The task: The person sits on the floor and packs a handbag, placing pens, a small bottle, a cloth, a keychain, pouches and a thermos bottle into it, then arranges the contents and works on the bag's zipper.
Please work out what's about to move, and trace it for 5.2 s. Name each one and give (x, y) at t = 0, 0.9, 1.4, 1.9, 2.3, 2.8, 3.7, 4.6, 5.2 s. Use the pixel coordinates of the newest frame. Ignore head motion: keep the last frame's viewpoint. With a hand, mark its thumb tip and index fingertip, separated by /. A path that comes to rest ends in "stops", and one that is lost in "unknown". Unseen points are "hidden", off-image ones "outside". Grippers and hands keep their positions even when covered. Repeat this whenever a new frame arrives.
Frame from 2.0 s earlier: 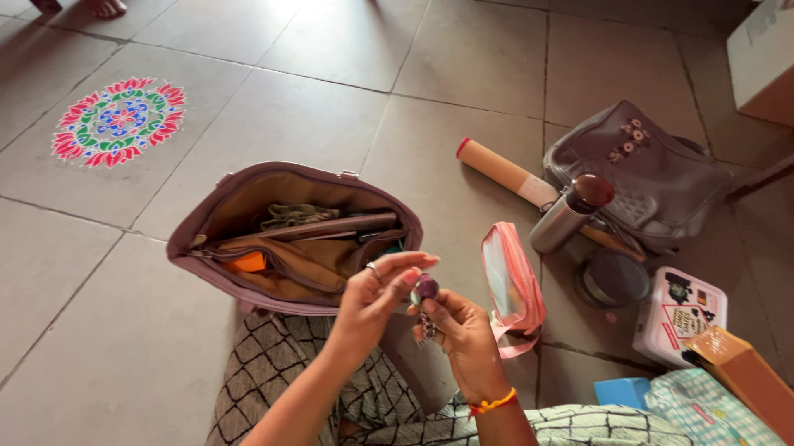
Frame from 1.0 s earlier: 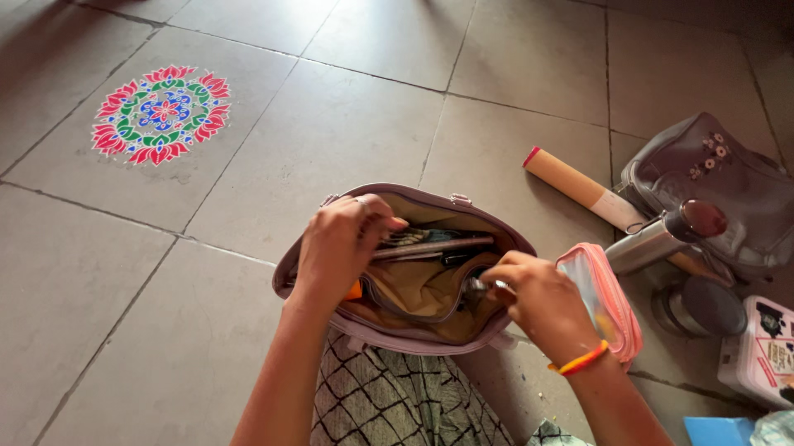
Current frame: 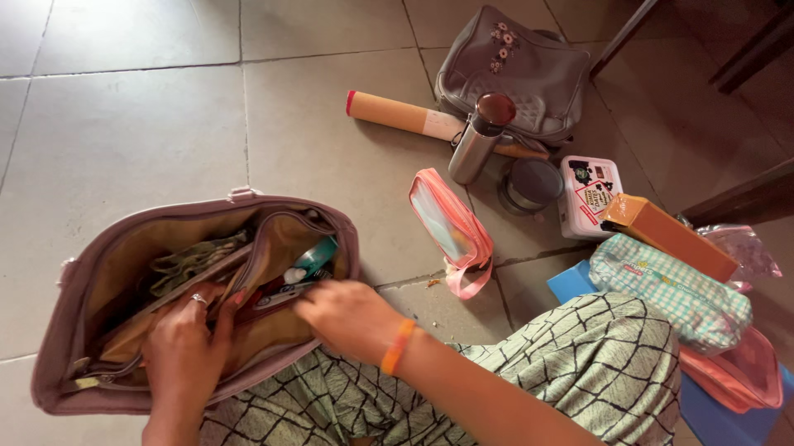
mauve handbag with tan lining: (198, 304) (203, 298) (213, 307) (210, 311) (225, 295) stops
steel thermos bottle: (479, 139) (479, 139) (477, 146) (526, 238) (451, 322) (441, 294) (569, 237) (535, 230) (543, 235)
left hand: (235, 300)/(218, 289) (248, 330)/(253, 309) (250, 332)/(257, 308) (271, 317)/(257, 303) (417, 336)/(421, 316) (417, 313)/(394, 301) (416, 354)/(411, 317) (463, 408)/(468, 395) (424, 393)/(430, 382)
right hand: (324, 326)/(316, 316) (507, 167)/(518, 134) (476, 146)/(489, 101) (590, 208)/(572, 210) (540, 262)/(505, 231) (542, 239)/(527, 223) (640, 223)/(659, 215) (540, 206)/(563, 185) (785, 314)/(778, 310)

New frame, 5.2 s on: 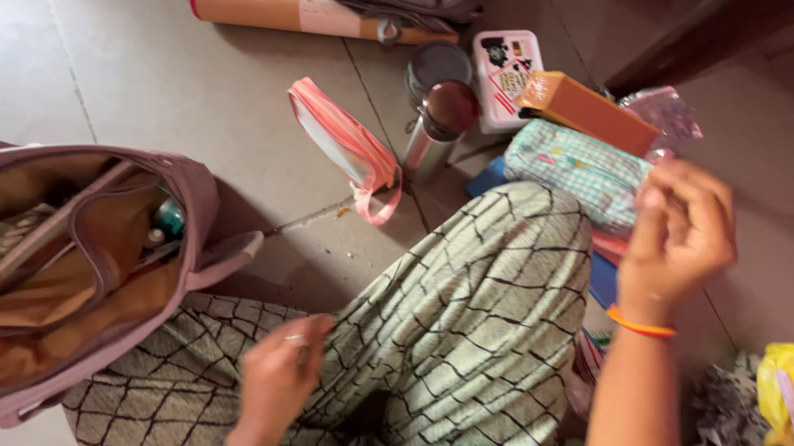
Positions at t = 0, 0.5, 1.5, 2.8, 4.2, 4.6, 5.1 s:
mauve handbag with tan lining: (87, 266) (87, 266) (93, 247) outside outside outside outside
pink pouch with clear sides and strap: (345, 140) (345, 140) (345, 140) (300, 179) (334, 172) (295, 184) (305, 198)
cardboard tube with red cap: (325, 17) (325, 17) (325, 17) (325, 17) (225, 136) (214, 135) (214, 135)
left hand: (318, 330)/(322, 319) (182, 365)/(146, 337) (125, 314)/(119, 286) (119, 322)/(105, 303) (118, 326)/(107, 310) (94, 320)/(82, 304) (96, 334)/(79, 320)
right hand: (646, 186)/(643, 183) (560, 321)/(555, 319) (573, 288)/(575, 278) (317, 176)/(319, 165) (213, 153)/(203, 111) (343, 197)/(362, 164) (352, 196)/(353, 182)

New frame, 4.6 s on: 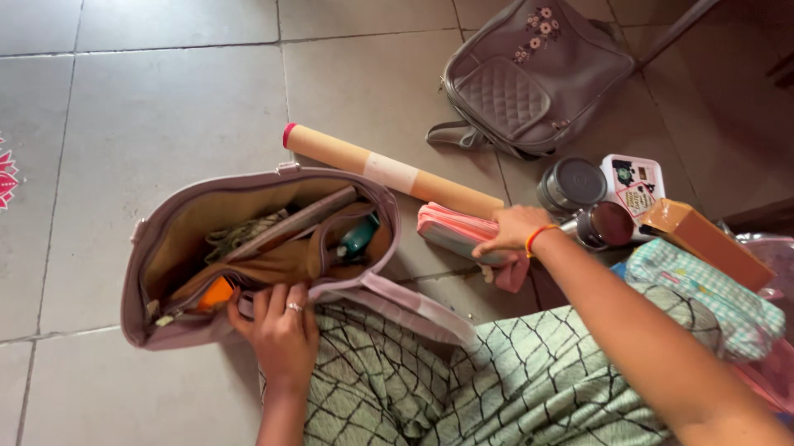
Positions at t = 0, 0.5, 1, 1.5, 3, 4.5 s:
mauve handbag with tan lining: (258, 258) (265, 262) (270, 261) (339, 255) (335, 249) (322, 262)
pink pouch with clear sides and strap: (465, 235) (463, 250) (492, 267) stops
left hand: (303, 305)/(302, 289) (310, 317)/(305, 302) (201, 334)/(210, 305) (245, 345)/(248, 328) (217, 280)/(194, 252) (246, 271)/(238, 252)
right hand: (482, 254)/(500, 230) (488, 255)/(489, 244) (379, 220)/(388, 241) (441, 208)/(433, 219) (327, 262)/(333, 239) (436, 246)/(427, 230)

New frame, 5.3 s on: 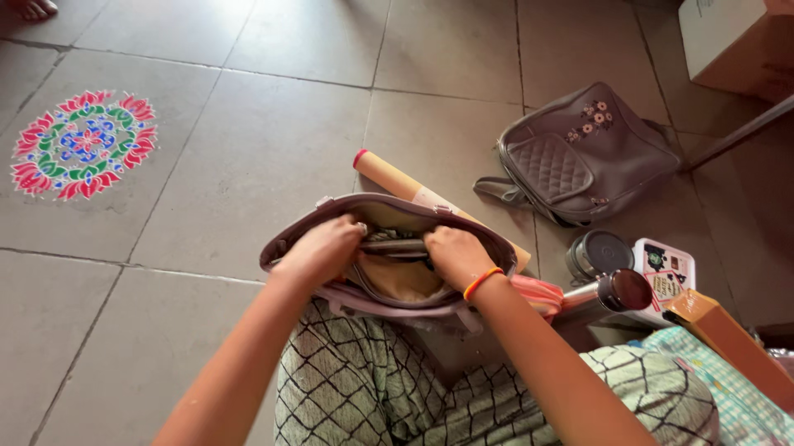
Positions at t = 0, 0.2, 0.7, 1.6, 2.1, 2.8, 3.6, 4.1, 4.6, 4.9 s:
steel thermos bottle: (604, 296) (604, 296) (604, 296) (604, 296) (604, 296) (604, 296) (598, 283) (521, 271) (439, 328) (431, 316)
left hand: (358, 240)/(364, 234) (360, 274)/(342, 273) (380, 242)/(388, 235) (403, 261)/(391, 227) (395, 244)/(378, 224) (388, 264)/(371, 233) (391, 249)/(398, 234) (443, 292)/(428, 234) (362, 279)/(376, 294) (351, 276)/(369, 280)
right hand: (436, 248)/(433, 246) (454, 262)/(447, 260) (450, 262)/(445, 262) (437, 263)/(434, 264) (429, 264)/(433, 266) (390, 243)/(397, 230) (611, 287)/(621, 255) (617, 287)/(637, 236) (505, 351)/(520, 300) (500, 334)/(511, 297)

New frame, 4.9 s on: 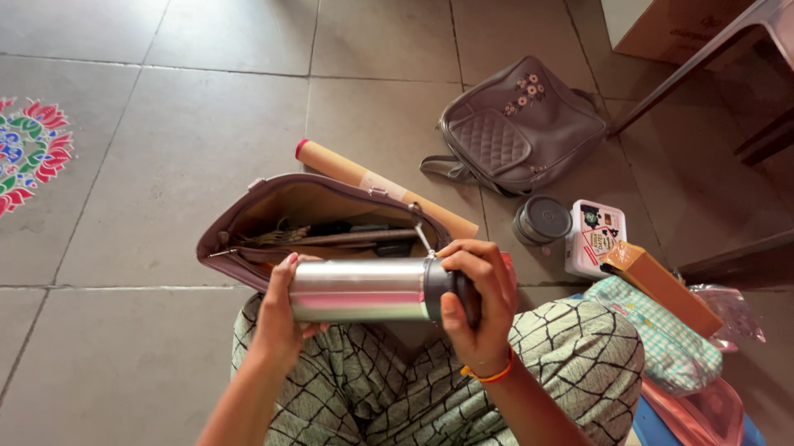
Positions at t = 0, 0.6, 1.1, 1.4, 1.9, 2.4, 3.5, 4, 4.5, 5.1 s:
mauve handbag with tan lining: (323, 229) (323, 229) (323, 229) (323, 229) (323, 229) (323, 229) (346, 256) (334, 246) (345, 236) (335, 233)
steel thermos bottle: (382, 291) (367, 285) (380, 275) (383, 278) (394, 269) (425, 310) (349, 211) (363, 216) (373, 217) (375, 215)
left hand: (299, 261)/(320, 265) (275, 247)/(306, 251) (294, 237)/(320, 257) (303, 243)/(320, 256) (307, 254)/(324, 237) (341, 271)/(365, 279) (345, 275)/(345, 247) (350, 241)/(337, 203) (364, 242)/(356, 202) (378, 233)/(363, 203)
right hand: (441, 294)/(450, 260) (420, 311)/(433, 261) (437, 287)/(452, 239) (437, 309)/(453, 236) (463, 270)/(463, 240) (469, 311)/(485, 277) (371, 228)/(381, 192) (384, 204)/(413, 197) (421, 205)/(426, 216) (421, 214)/(416, 212)

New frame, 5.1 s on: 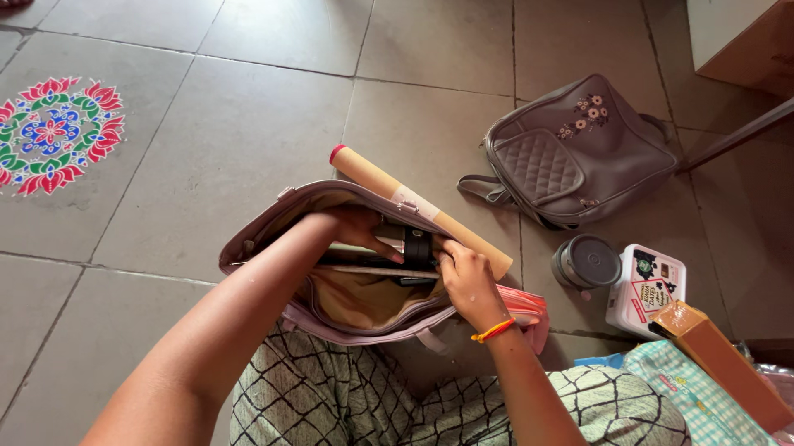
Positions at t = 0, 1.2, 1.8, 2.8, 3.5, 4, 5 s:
mauve handbag with tan lining: (347, 263) (381, 279) (364, 281) (376, 290) (390, 287) (387, 293) (380, 290)
steel thermos bottle: (395, 244) (288, 221) (482, 257) (458, 240) (495, 227) (493, 231) (495, 234)
left hand: (395, 267)/(385, 226) (334, 246)/(308, 206) (407, 255)/(415, 244) (387, 255)/(388, 254) (435, 237)/(444, 230) (463, 208)/(481, 208) (465, 224)/(483, 227)
right hand: (444, 254)/(440, 249) (386, 294)/(374, 262) (495, 262)/(505, 221) (435, 260)/(511, 209) (473, 246)/(569, 217) (470, 247)/(563, 226) (472, 254)/(564, 216)

